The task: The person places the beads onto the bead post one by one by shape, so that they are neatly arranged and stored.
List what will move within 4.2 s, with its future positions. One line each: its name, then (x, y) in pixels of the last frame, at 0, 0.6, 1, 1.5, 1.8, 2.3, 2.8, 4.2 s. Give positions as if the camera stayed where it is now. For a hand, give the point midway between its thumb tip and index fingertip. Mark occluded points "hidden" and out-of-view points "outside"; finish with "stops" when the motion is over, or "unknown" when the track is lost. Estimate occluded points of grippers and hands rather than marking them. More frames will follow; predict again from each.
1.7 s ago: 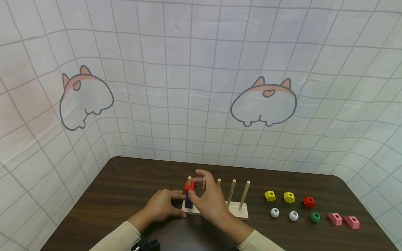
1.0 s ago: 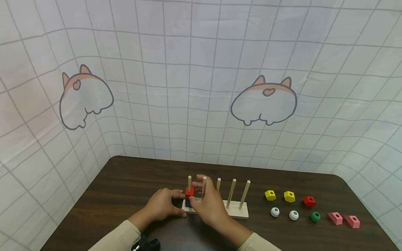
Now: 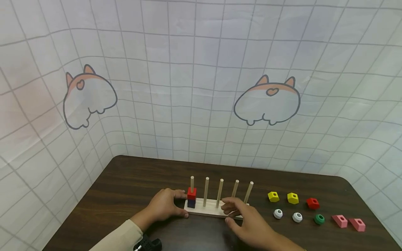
white round bead: (278, 213) (278, 213) (278, 213) (278, 213) (276, 212) (273, 198) (269, 186) (237, 173)
right hand: (222, 206) (258, 204) (272, 206) (273, 210) (271, 209) (269, 196) (265, 186) (235, 173)

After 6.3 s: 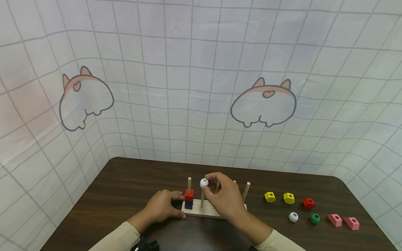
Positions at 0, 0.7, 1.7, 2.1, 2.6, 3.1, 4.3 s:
white round bead: (204, 183) (203, 191) (202, 203) stops
right hand: (203, 181) (204, 188) (204, 198) (203, 197) (213, 202) (237, 207) (284, 215)

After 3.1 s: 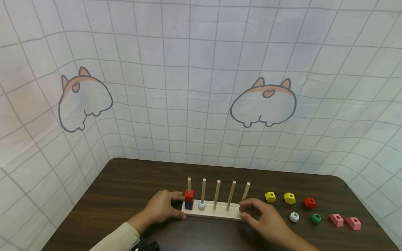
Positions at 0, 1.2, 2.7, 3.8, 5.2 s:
white round bead: (294, 218) (297, 219) (273, 199) (255, 180) (226, 178)
right hand: (237, 207) (284, 215) (267, 196) (251, 179) (223, 177)

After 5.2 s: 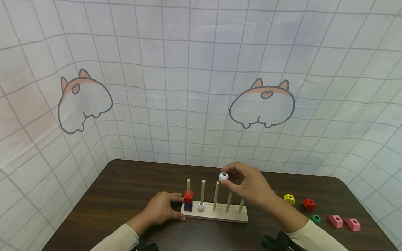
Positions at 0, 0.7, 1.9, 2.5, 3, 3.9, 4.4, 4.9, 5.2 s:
white round bead: (224, 177) (209, 179) (203, 186) (202, 196) (202, 200) stops
right hand: (220, 176) (207, 177) (202, 182) (202, 188) (202, 192) (214, 204) (235, 213) (263, 208) (278, 208)

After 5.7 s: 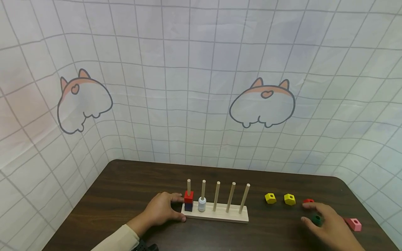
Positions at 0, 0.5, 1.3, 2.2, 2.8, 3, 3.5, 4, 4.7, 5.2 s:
green round bead: (317, 220) (314, 219) (295, 215) (273, 199) (266, 186) (263, 184) (256, 179) (244, 178) (232, 177) (224, 179)
right hand: (296, 209) (302, 213) (288, 211) (268, 195) (261, 186) (257, 183) (251, 179) (241, 178) (229, 177) (221, 179)

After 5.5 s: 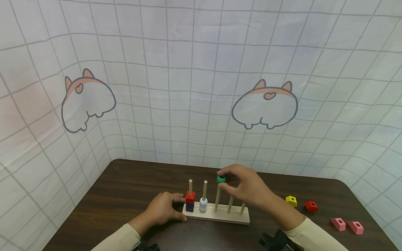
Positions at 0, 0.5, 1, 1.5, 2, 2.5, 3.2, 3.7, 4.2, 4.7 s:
green round bead: (221, 179) (212, 179) (206, 177) (205, 180) (206, 186) (205, 189) (204, 197) stops
right hand: (218, 179) (208, 178) (203, 177) (202, 179) (203, 184) (204, 183) (203, 192) (209, 194) (217, 204) (244, 206)

